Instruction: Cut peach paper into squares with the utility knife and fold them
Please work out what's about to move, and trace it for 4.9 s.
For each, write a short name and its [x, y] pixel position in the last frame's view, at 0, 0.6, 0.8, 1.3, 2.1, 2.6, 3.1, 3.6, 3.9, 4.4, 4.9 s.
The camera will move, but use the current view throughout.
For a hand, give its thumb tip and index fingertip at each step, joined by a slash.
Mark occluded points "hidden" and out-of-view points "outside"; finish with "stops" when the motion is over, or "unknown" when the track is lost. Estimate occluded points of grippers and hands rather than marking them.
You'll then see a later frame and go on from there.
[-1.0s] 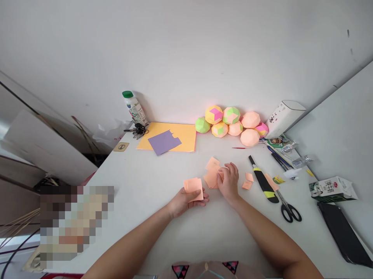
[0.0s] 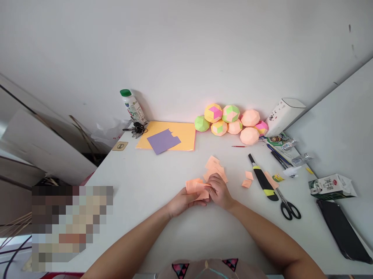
right hand: [206, 186]/[208, 192] [209, 181]/[212, 189] [209, 181]/[208, 188] [214, 179]/[209, 172] [207, 185]/[210, 190] [219, 171]/[219, 165] [207, 184]/[209, 190] [216, 174]/[215, 169] [203, 189]/[207, 193] [209, 184]/[204, 189] [217, 176]/[213, 169]

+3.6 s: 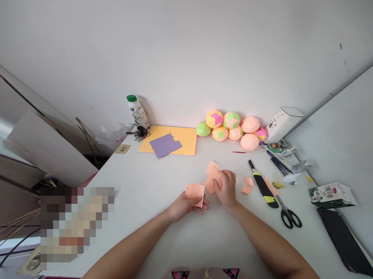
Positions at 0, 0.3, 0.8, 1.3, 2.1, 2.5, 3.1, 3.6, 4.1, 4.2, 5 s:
right hand: [217, 179]/[216, 173] [204, 194]/[207, 198] [209, 189]/[205, 194] [217, 181]/[214, 174] [212, 184]/[213, 191] [208, 189]/[207, 188] [207, 190]/[210, 198] [207, 190]/[202, 183] [207, 190]/[203, 183] [207, 190]/[203, 182] [211, 189]/[207, 192]

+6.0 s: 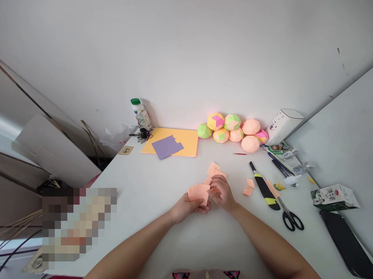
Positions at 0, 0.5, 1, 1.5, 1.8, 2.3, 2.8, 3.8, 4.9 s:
right hand: [210, 189]/[211, 191] [210, 190]/[210, 194] [210, 191]/[207, 187] [210, 191]/[208, 186] [210, 190]/[207, 185] [211, 190]/[209, 191] [222, 180]/[220, 180] [219, 177]/[220, 184] [211, 189]/[205, 187]

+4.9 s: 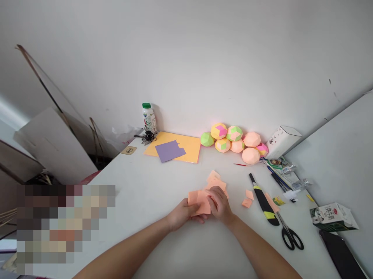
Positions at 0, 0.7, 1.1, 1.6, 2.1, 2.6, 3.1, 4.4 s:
left hand: [204, 204]/[209, 207] [203, 202]/[209, 206] [203, 205]/[208, 205] [204, 205]/[209, 206] [204, 205]/[207, 206] [206, 207]/[209, 213] [204, 203]/[206, 209] [206, 208]/[209, 217]
right hand: [211, 196]/[204, 194] [213, 195]/[210, 197] [222, 187]/[221, 186] [213, 193]/[211, 199] [221, 185]/[219, 189] [207, 200]/[208, 204] [219, 187]/[218, 185] [205, 204]/[206, 203]

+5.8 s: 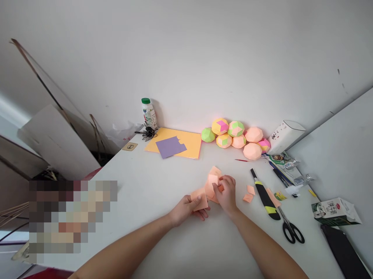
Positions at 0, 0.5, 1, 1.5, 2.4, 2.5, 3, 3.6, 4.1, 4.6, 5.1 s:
stack of peach paper squares: [199, 200] [202, 210] [214, 183] hidden hidden hidden hidden hidden hidden hidden hidden
loose pile of peach paper squares: [213, 184] [213, 184] [213, 184] [214, 183] [229, 177] stops
left hand: [202, 194]/[209, 208] [207, 202]/[207, 218] [207, 201]/[204, 216] [206, 200]/[205, 214] [205, 194]/[206, 204] [204, 194]/[206, 203] [180, 170]/[182, 172] [201, 158]/[197, 151] [194, 158]/[195, 158] [188, 155]/[188, 157] [185, 156]/[190, 156]
right hand: [217, 183]/[220, 187] [209, 197]/[206, 194] [224, 180]/[221, 179] [214, 186]/[213, 178] [214, 186]/[209, 184] [215, 184]/[210, 183] [198, 148]/[200, 148] [208, 159]/[206, 157] [203, 154]/[202, 154] [196, 153]/[194, 152] [201, 156]/[198, 155]

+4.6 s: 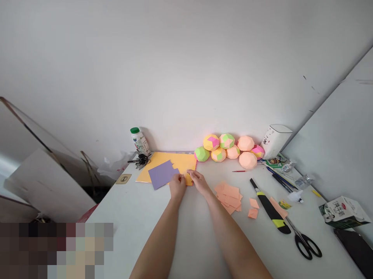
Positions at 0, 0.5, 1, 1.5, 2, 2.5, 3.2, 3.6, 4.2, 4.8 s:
left hand: [184, 176]/[184, 178] [181, 178]/[186, 177] [191, 186]/[190, 174] [186, 177]/[187, 180] [178, 172]/[181, 175] [175, 175]/[179, 172] [182, 174]/[184, 177] [190, 177]/[187, 173] [190, 179]/[187, 173] [188, 177]/[188, 177]

